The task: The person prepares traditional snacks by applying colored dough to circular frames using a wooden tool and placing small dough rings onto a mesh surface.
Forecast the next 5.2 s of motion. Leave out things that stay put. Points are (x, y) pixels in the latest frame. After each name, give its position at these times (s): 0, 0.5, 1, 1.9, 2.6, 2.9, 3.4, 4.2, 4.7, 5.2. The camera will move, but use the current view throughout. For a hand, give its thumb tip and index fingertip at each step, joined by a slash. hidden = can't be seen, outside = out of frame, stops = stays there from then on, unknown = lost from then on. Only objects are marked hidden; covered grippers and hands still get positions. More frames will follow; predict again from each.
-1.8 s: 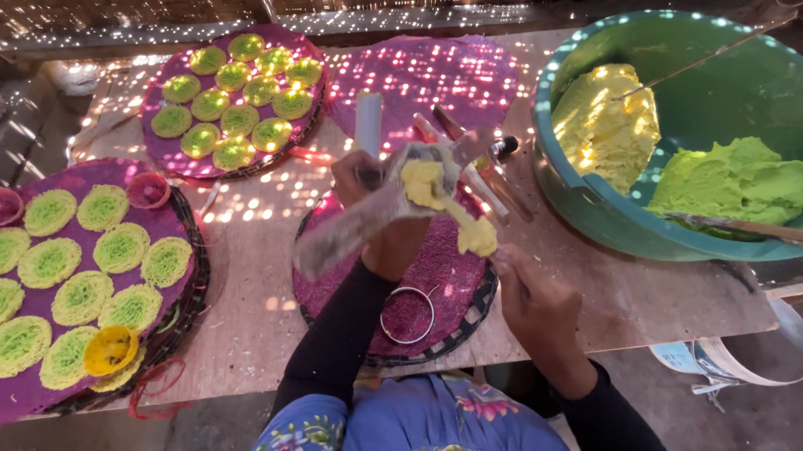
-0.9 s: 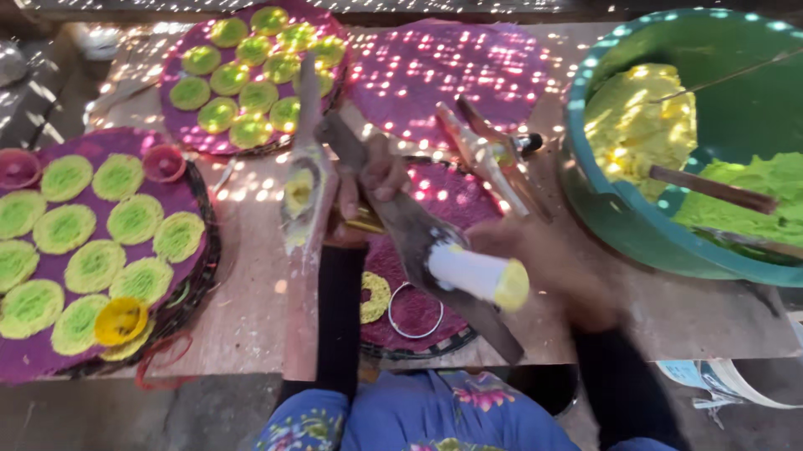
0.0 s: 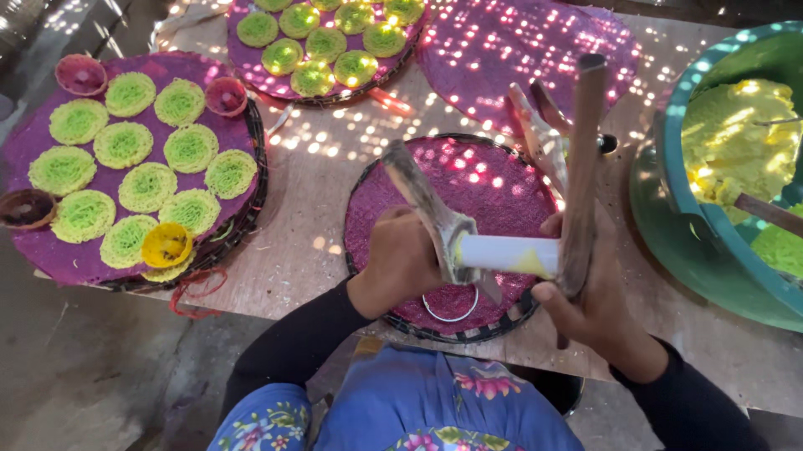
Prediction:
wooden press half with brass barrel: (454, 246) (457, 275) (443, 244) (526, 227) (403, 235) (402, 245) (394, 247) (396, 233) (390, 241) (437, 243)
wooden press half with white plunger: (572, 251) (497, 263) (492, 239) (584, 227) (438, 221) (436, 227) (421, 233) (426, 224) (424, 241) (472, 237)
round woven tray with magenta mesh: (452, 236) (452, 236) (452, 236) (444, 227) (435, 199) stops
left hand: (472, 274)/(464, 230) (468, 295)/(467, 257) (402, 265)/(387, 234) (364, 296)/(337, 282) (281, 122)/(348, 100) (286, 143)/(339, 168) (285, 153)/(326, 182) (303, 155)/(334, 183) (305, 166)/(333, 189) (411, 200)/(419, 192)
right hand: (535, 283)/(573, 203) (490, 313)/(506, 241) (496, 304)/(447, 294) (561, 287)/(514, 248) (490, 270)/(469, 273) (488, 240)/(477, 281) (475, 252)/(483, 280) (472, 250)/(500, 273) (467, 255)/(501, 290) (503, 260)/(516, 288)

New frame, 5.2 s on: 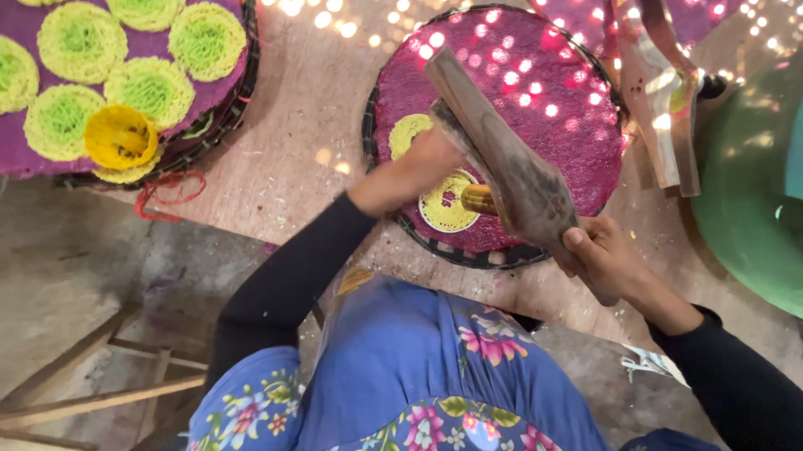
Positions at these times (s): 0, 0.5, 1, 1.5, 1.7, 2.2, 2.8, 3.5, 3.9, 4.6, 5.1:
wooden press half with brass barrel: (489, 192) (521, 176) (473, 146) (305, 151) (302, 152) (318, 152) (455, 178) (564, 179) (551, 169) (485, 158) (466, 155)
wooden press half with white plunger: (533, 194) (560, 186) (525, 174) (362, 130) (361, 136) (372, 133) (494, 184) (609, 183) (595, 167) (528, 134) (503, 138)
thin metal ring mold: (448, 202) (448, 202) (448, 202) (451, 207) (451, 209) (518, 198) (480, 196) stops
left hand: (480, 139)/(485, 127) (468, 206)/(473, 203) (517, 207)/(523, 155) (412, 162)/(389, 130) (410, 169)/(385, 136) (419, 164)/(390, 127) (498, 214)/(491, 180) (393, 178)/(356, 153) (379, 152)/(361, 139) outside/(435, 26) outside/(407, 44)
right hand: (568, 230)/(567, 258) (592, 229)/(582, 255) (572, 219)/(542, 242) (450, 239)/(467, 179) (450, 244)/(469, 174) (497, 234)/(529, 164) (514, 273)/(507, 237) (605, 261)/(577, 248) (595, 245)/(569, 243) (580, 165)/(565, 206) (548, 162)/(558, 196)

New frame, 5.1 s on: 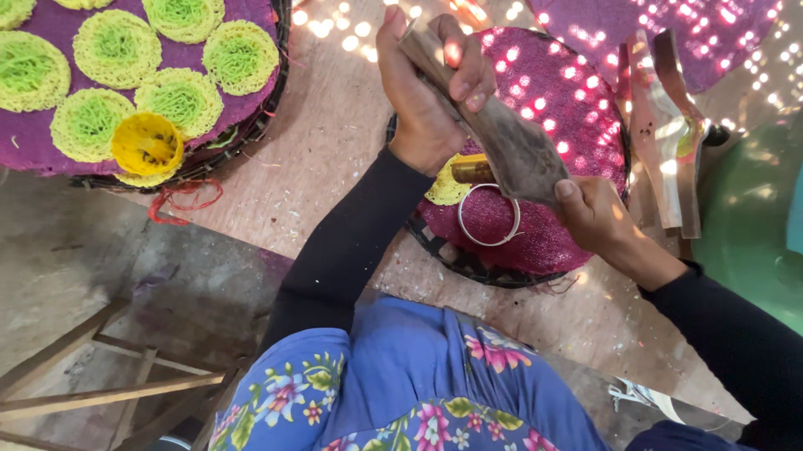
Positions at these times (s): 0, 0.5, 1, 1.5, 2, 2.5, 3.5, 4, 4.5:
wooden press half with brass barrel: (487, 169) (498, 160) (495, 157) (496, 159) (506, 135) (517, 135) (545, 233) (466, 222) (460, 239)
wooden press half with white plunger: (523, 155) (546, 148) (534, 149) (540, 160) (554, 141) (567, 143) (609, 198) (727, 300) (759, 328)
left hand: (388, 7)/(444, 62) outside/(461, 40) (398, 1)/(462, 48) (479, 145)/(475, 140) (474, 159)/(476, 162) (457, 162)/(449, 122) (528, 202)/(539, 184) (480, 206)/(483, 179) (486, 228)/(501, 197)
right hand: (562, 182)/(568, 215) (601, 153)/(580, 204) (578, 169)/(576, 179) (594, 167)/(580, 203) (605, 157)/(584, 193) (617, 158)/(589, 197) (631, 130)/(687, 86) outside outside

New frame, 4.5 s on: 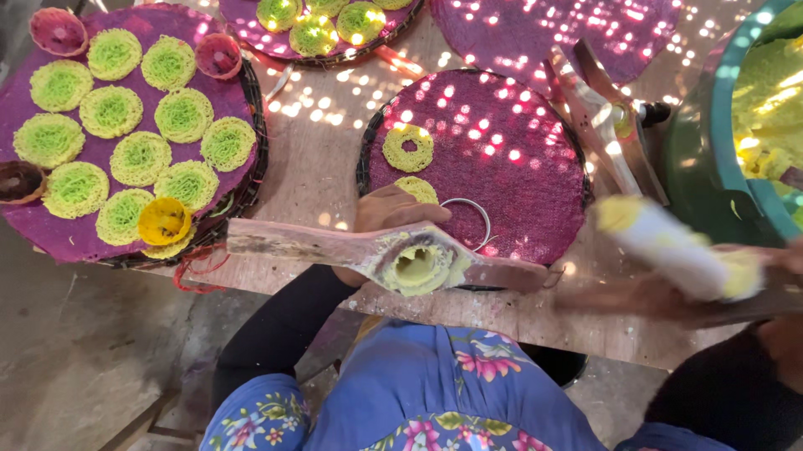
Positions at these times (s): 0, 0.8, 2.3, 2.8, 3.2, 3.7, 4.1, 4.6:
wooden press half with brass barrel: (415, 262) (366, 168) (388, 173) (399, 179) (401, 176) (385, 178) (424, 193) (502, 158)
wooden press half with white plunger: (728, 286) (478, 169) (502, 191) (508, 206) (509, 209) (495, 117) (503, 113) (486, 70)
wooden dough spatula: (793, 178) (793, 178) (793, 178) (793, 178) (793, 178) outside outside outside
left hand: (438, 247)/(442, 216) (396, 175)/(397, 148) (437, 183)/(423, 168) (438, 174)/(431, 167) (434, 160)/(436, 159) (413, 120)/(421, 100) (460, 117)/(454, 93) (522, 123)/(489, 88)
right hand: (782, 231)/(786, 246) (571, 238)/(566, 228) (562, 244)/(573, 229) (571, 242)/(579, 210) (574, 266)/(575, 223) outside outside outside

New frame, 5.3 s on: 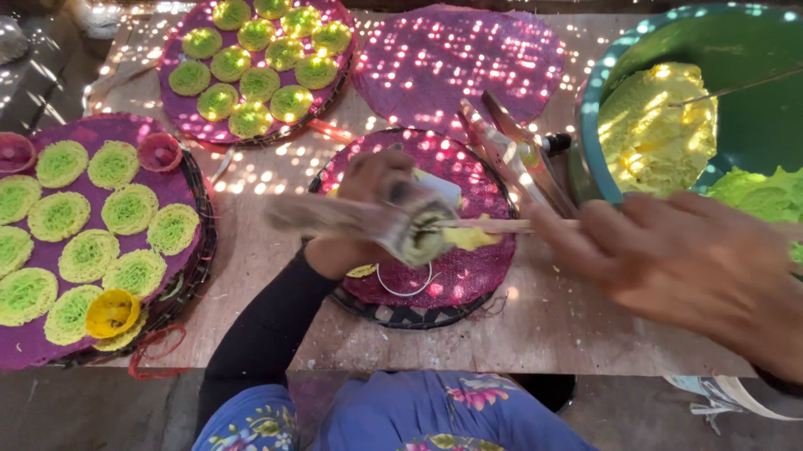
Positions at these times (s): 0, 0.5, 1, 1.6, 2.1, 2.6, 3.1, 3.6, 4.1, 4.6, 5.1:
wooden press half with brass barrel: (417, 231) (437, 246) (419, 242) (404, 232) (426, 238) (450, 246) (428, 231) (431, 210) (445, 224) (365, 215) (435, 211)
wooden press half with white plunger: (401, 188) (382, 142) (377, 147) (397, 184) (354, 114) (377, 96) (385, 128) (425, 164) (393, 107) (362, 107) (384, 119)
wooden dough spatula: (521, 227) (503, 249) (481, 238) (490, 231) (492, 257) (490, 270) (489, 219) (495, 216) (487, 252) (544, 285) (481, 226)
left hand: (439, 224)/(422, 192) (442, 204)/(431, 193) (445, 193)/(416, 171) (432, 209)/(410, 166) (421, 192)/(416, 178) (440, 199)/(439, 184) (440, 188)/(422, 168) (448, 195)/(436, 152) (447, 180)/(446, 169) (387, 191)/(362, 161) (434, 169)/(408, 155)
right hand: (596, 231)/(527, 203) (526, 263)/(500, 233) (556, 260)/(506, 220) (546, 237)/(502, 205) (519, 263)/(493, 234) (512, 272)/(485, 265) (535, 233)/(501, 201) (558, 232)/(519, 201) (508, 261)/(485, 242) (584, 315)/(570, 283) (539, 281)/(513, 225)

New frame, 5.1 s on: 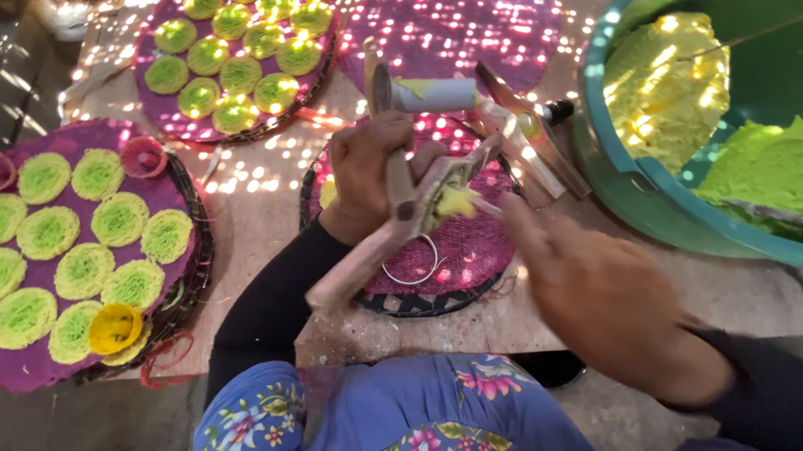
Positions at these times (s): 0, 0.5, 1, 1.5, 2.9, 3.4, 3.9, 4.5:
wooden press half with brass barrel: (439, 194) (441, 189) (410, 161) (407, 142) (485, 183) (325, 68) (270, 122) (361, 143)
wooden press half with white plunger: (383, 98) (403, 121) (367, 111) (379, 106) (414, 92) (413, 111) (408, 177) (464, 226)
wooden dough spatula: (489, 209) (485, 194) (541, 199) (479, 225) (526, 203) (768, 243) (734, 168) (655, 189)
left hand: (437, 150)/(409, 136) (452, 158)/(427, 132) (399, 135)/(398, 115) (357, 124)/(379, 110) (471, 144)/(454, 118) (382, 84)/(363, 48) (305, 113)/(306, 93) (382, 151)/(386, 129)
right hand: (550, 265)/(522, 207) (551, 229)/(512, 184) (590, 249)/(575, 212) (492, 270)/(492, 238) (563, 247)/(549, 202) (759, 282)/(753, 251) (757, 197)/(759, 201) (530, 197)/(443, 242)

